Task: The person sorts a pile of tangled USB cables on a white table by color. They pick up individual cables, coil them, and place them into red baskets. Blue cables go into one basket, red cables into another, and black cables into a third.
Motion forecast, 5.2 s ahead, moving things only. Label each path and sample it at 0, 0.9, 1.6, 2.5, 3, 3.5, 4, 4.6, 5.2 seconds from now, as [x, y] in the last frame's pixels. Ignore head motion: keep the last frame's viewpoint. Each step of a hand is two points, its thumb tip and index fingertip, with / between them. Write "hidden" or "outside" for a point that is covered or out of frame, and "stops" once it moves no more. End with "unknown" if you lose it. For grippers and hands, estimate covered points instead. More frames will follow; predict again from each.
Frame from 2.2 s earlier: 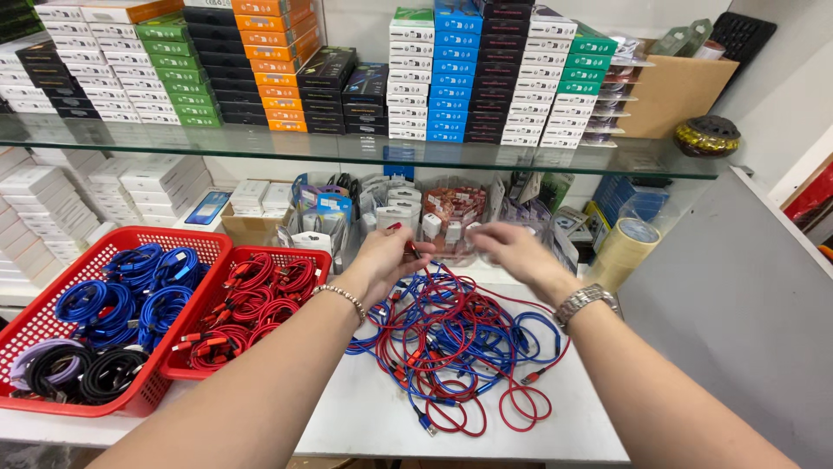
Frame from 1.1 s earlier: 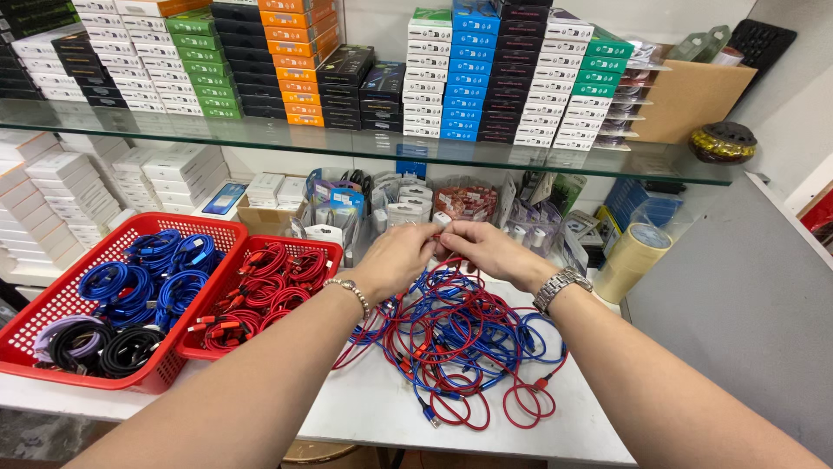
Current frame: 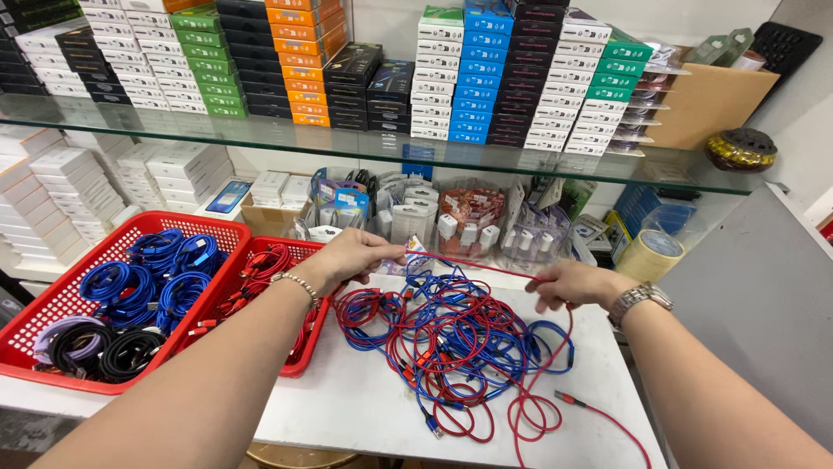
red braided USB cable: [475, 266] [488, 196] [465, 235] [478, 235] [435, 240] [469, 225] [437, 266] [429, 230] [435, 234]
left hand: [404, 249]/[403, 264] [418, 200]/[429, 216] [431, 256]/[433, 272] [456, 240]/[466, 269] [466, 199]/[474, 217] [463, 178]/[474, 190] [461, 239]/[451, 273] [443, 229]/[434, 237] [432, 192]/[441, 202]
right hand: [535, 291]/[526, 292] [540, 205]/[537, 213] [522, 222]/[511, 235] [544, 198]/[533, 207] [451, 282]/[432, 298] [496, 261]/[485, 266] [514, 240]/[503, 253] [443, 285]/[428, 296] [444, 277]/[437, 280]

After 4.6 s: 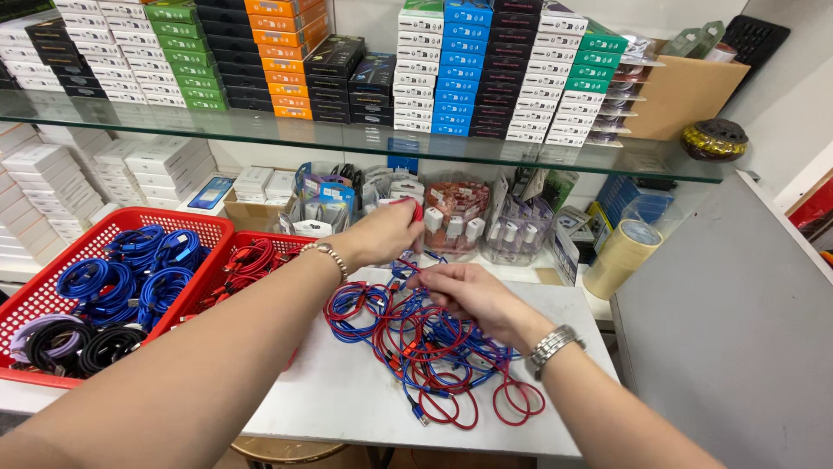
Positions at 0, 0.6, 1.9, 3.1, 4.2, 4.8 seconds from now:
red braided USB cable: [411, 221] [418, 225] [409, 235] [248, 279] [276, 296] [276, 296]
red braided USB cable: hidden hidden hidden hidden [446, 300] [493, 227]
left hand: [426, 220]/[418, 228] [413, 183]/[423, 193] [425, 253]/[417, 239] [225, 276]/[224, 275] [410, 261]/[405, 263] [450, 257]/[444, 238]
right hand: [426, 276]/[412, 287] [427, 268]/[421, 271] [417, 238]/[418, 234] [274, 272]/[280, 269] [472, 304]/[486, 309] [524, 204]/[501, 215]

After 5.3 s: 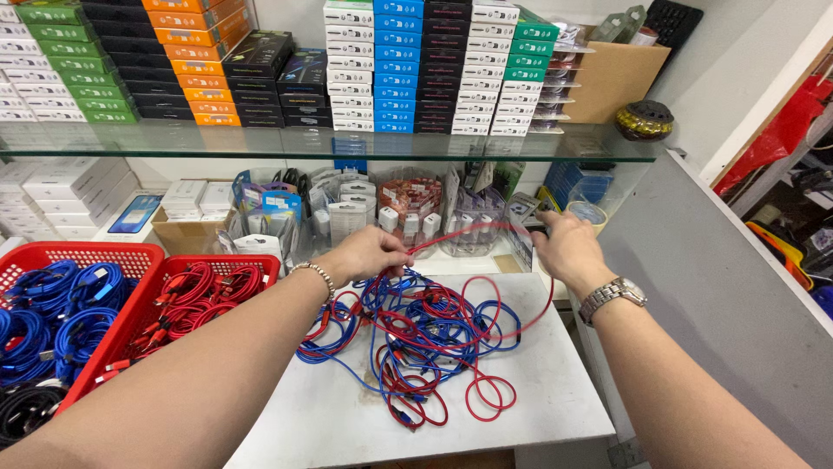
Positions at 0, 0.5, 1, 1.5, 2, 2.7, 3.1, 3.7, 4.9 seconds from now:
red braided USB cable: [475, 228] [440, 200] [476, 190] [427, 207] [442, 165] [400, 220] [377, 268] [373, 247] [402, 194]
left hand: [407, 260]/[407, 266] [358, 295]/[367, 281] [403, 272]/[401, 276] [423, 209]/[424, 216] [365, 310]/[367, 311] [316, 218]/[324, 225] [380, 213]/[392, 251] [264, 209]/[275, 208] [345, 218]/[358, 242]
right hand: [532, 233]/[541, 218] [471, 177]/[459, 194] [542, 154]/[523, 157] [442, 224]/[435, 234] [468, 176]/[452, 184] [477, 235]/[463, 254] [418, 240]/[418, 256] [491, 273]/[514, 300] [466, 171]/[455, 180]

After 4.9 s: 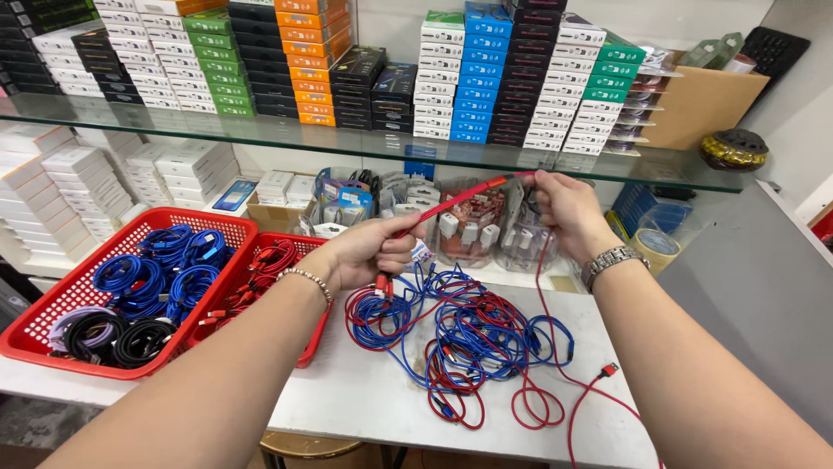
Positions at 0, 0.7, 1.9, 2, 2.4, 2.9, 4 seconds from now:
red braided USB cable: [469, 194] [444, 235] [460, 211] [441, 199] [418, 288] [392, 228] [443, 221]
left hand: [416, 209]/[424, 232] [435, 241]/[441, 259] [434, 174]/[441, 187] [428, 166]/[440, 172] [446, 277]/[422, 299] [379, 191]/[374, 199] [424, 190]/[435, 191]
right hand: [531, 179]/[519, 187] [478, 213]/[459, 232] [479, 269]/[468, 278] [450, 287]/[435, 300] [485, 277]/[480, 284] [513, 289]/[496, 300] [461, 242]/[454, 256]

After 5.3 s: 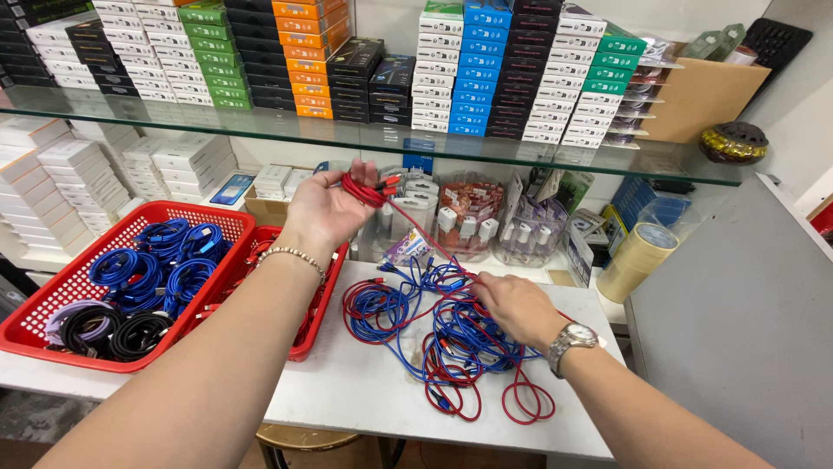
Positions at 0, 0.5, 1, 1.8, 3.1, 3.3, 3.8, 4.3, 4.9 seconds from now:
red braided USB cable: [366, 193] [405, 283] [403, 233] [412, 259] [372, 246] [319, 251] [303, 241] [317, 251] [317, 250]
left hand: [342, 175]/[348, 172] [423, 267]/[413, 290] [413, 207]/[426, 218] [403, 254]/[412, 259] [366, 245]/[374, 237] [316, 253]/[316, 240] [295, 240]/[288, 235] [309, 248]/[305, 244] [380, 229]/[380, 222]
right hand: [475, 285]/[481, 286] [482, 243]/[488, 246] [408, 287]/[397, 292] [427, 244]/[418, 252] [395, 238]/[386, 245] [348, 248]/[344, 251] [324, 235]/[329, 233] [336, 245]/[341, 241] [391, 247]/[396, 241]

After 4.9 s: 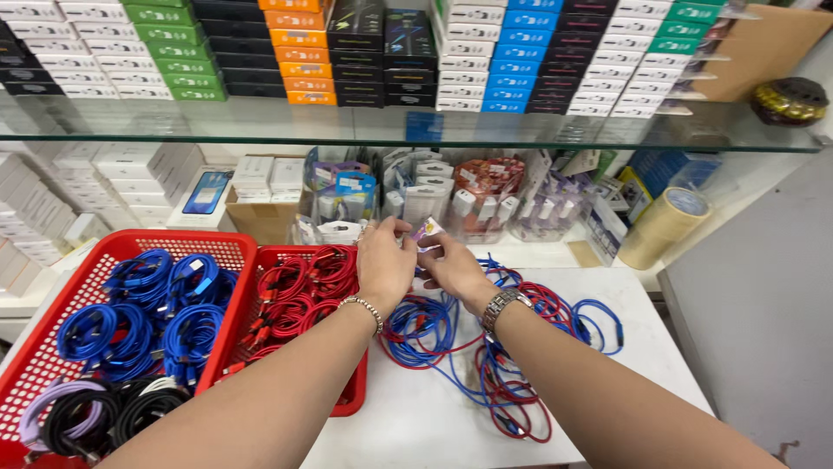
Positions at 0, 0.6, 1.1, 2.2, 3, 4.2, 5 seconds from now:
red braided USB cable: hidden [507, 322] [594, 191] [586, 163] [500, 243] [462, 268] [453, 217]
left hand: [407, 239]/[404, 231] [504, 332]/[509, 334] [460, 318]/[455, 319] [442, 324]/[436, 320] [478, 258]/[476, 271] [457, 238]/[450, 251] [477, 198]/[465, 202]
right hand: [419, 256]/[420, 247] [520, 280]/[509, 289] [653, 165]/[635, 157] [649, 134]/[626, 145] [603, 227]/[578, 236] [523, 309]/[504, 320] [527, 328]/[523, 348]

